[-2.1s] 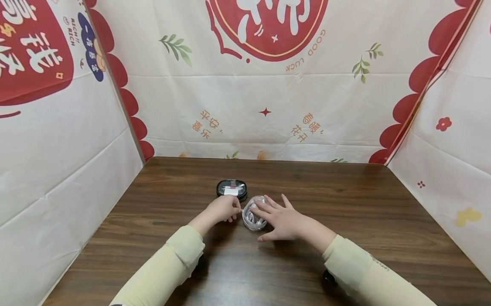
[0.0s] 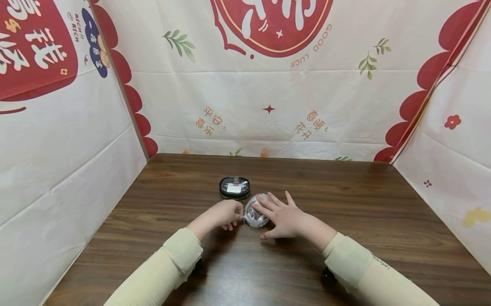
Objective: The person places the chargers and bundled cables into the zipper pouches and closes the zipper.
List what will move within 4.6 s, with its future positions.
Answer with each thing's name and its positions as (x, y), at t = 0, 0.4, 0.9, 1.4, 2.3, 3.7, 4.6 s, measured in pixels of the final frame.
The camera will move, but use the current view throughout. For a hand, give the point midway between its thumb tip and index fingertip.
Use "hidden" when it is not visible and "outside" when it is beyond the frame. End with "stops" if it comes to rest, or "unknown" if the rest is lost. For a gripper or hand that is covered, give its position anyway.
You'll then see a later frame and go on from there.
left hand: (250, 219) (248, 212) (244, 209) (246, 212) (249, 220) (241, 207) (239, 210)

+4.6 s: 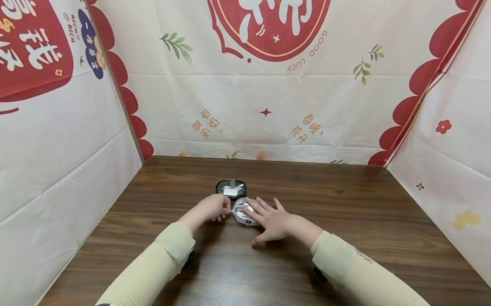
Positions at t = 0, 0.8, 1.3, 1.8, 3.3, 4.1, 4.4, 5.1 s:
clear oval zipper pouch with white trim: (249, 212) (249, 212) (249, 212) (250, 212) (255, 210) (267, 206) (267, 206) (271, 198)
left hand: (236, 213) (239, 219) (240, 221) (243, 222) (246, 216) (259, 209) (261, 203) (267, 198)

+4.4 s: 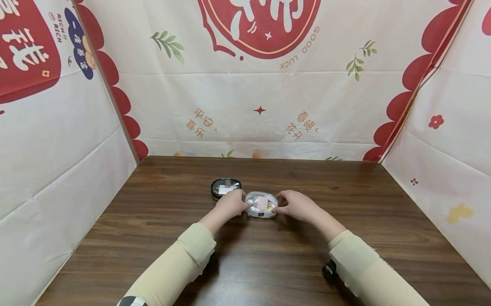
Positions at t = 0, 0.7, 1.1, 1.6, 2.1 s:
clear oval zipper pouch with white trim: (262, 205) (266, 196) (265, 192) stops
left hand: (256, 202) (262, 196) (264, 193) (264, 193) (260, 200)
right hand: (282, 204) (284, 195) (284, 190) stops

